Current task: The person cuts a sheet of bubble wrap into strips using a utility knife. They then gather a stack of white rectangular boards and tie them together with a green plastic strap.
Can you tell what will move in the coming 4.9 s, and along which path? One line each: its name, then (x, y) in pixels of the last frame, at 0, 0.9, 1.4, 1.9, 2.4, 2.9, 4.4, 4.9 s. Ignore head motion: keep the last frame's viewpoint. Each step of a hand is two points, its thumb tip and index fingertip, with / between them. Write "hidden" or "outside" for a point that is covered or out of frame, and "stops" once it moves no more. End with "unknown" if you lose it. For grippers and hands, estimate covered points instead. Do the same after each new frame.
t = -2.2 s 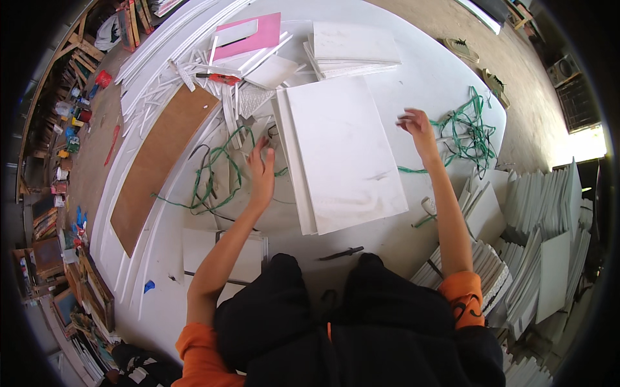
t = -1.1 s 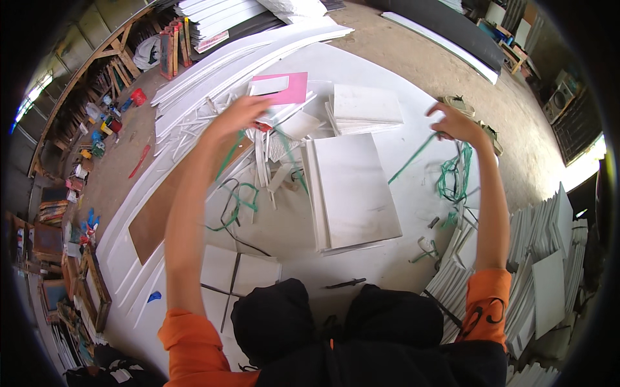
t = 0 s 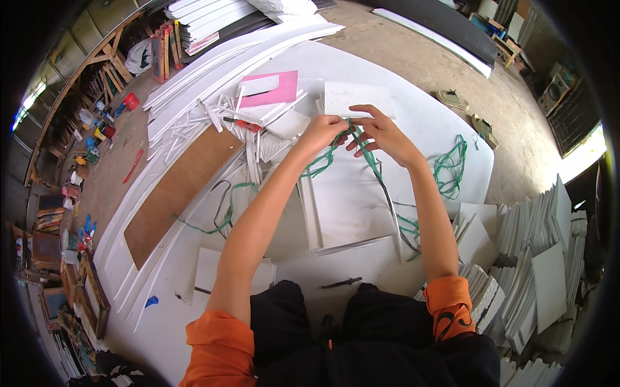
green plastic strap: (355, 135) (341, 141) (337, 146) (336, 154) (346, 155) (351, 141) (264, 221) (272, 223)
left hand: (349, 124)/(351, 133) (334, 131)/(331, 131) (321, 136)/(319, 135) (318, 140)/(316, 139) (316, 137)/(314, 137) (345, 134)/(337, 117) (237, 205)/(224, 202) (305, 225)/(302, 210)
right hand: (361, 139)/(353, 111) (352, 134)/(347, 109) (351, 125)/(350, 128) (383, 96)/(359, 101) (477, 96)/(467, 84) (356, 142)/(356, 144) (369, 213)/(369, 198) (375, 203)/(375, 197)

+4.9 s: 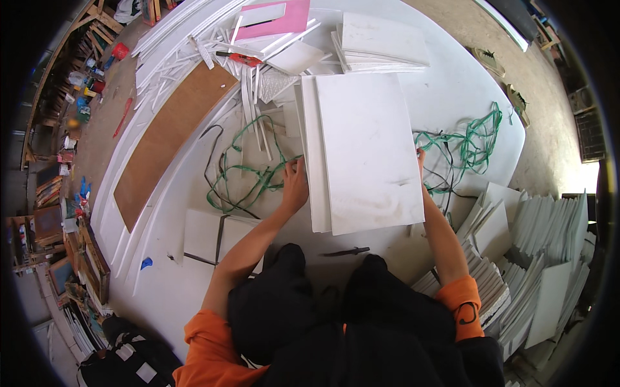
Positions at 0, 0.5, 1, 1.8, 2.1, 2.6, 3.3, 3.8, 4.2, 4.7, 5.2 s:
green plastic strap: (271, 174) (272, 176) (262, 166) (273, 166) (426, 152) (448, 168) (425, 73) (388, 112) (389, 112) (393, 118) (383, 112)
left hand: (311, 178)/(308, 161) (313, 176)/(309, 157) (305, 166)/(303, 152) (317, 160)/(314, 157) (310, 160)/(306, 159) (259, 131)/(248, 137) (301, 6)/(285, 31) (206, 129)/(196, 125) (319, 162)/(321, 152) (305, 154)/(319, 150) (291, 150)/(285, 158)
right hand: (395, 161)/(396, 154) (425, 153)/(424, 153) (432, 170)/(439, 155) (404, 159)/(406, 161) (438, 151)/(437, 151) (496, 166)/(498, 183) (432, 73)/(408, 60) (348, 141)/(355, 121) (353, 142)/(357, 124) (356, 141)/(360, 126) (376, 142)/(356, 122)

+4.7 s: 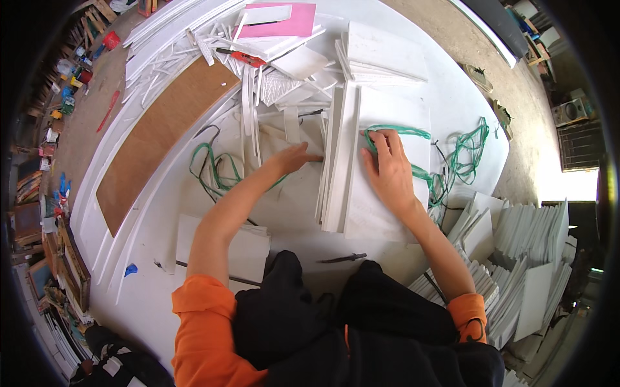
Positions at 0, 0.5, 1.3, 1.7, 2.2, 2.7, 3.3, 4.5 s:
green plastic strap: (395, 130) (394, 124) (387, 133) (383, 140) (387, 164) (422, 148) (413, 136) (390, 137)
left hand: (301, 160)/(315, 156) (299, 156)/(290, 164) (281, 121)/(269, 121) (372, 153)/(375, 148) (374, 126)/(374, 145) (373, 135)/(371, 157) (383, 151)/(377, 168) (381, 235)/(370, 220)
right hand: (368, 151)/(373, 136) (391, 153)/(373, 134) (358, 159)/(364, 149) (375, 165)/(378, 151) (403, 143)/(398, 133) (507, 120)/(513, 134) (524, 99)/(532, 99) (401, 87)/(401, 90)

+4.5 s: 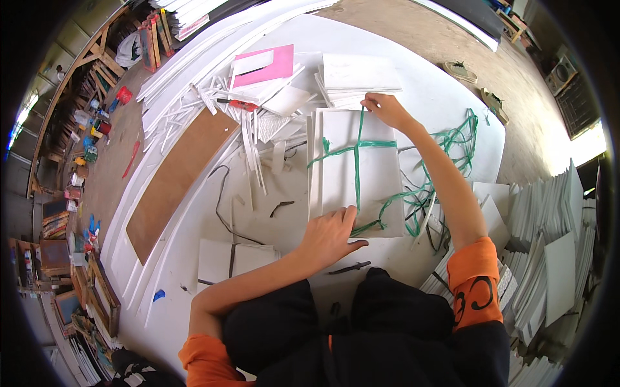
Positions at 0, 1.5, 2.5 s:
left hand: (362, 233)/(349, 220) (351, 262)/(345, 264) (311, 232)/(312, 228)
right hand: (363, 102)/(367, 105) (353, 110)/(355, 109) (395, 104)/(391, 105)

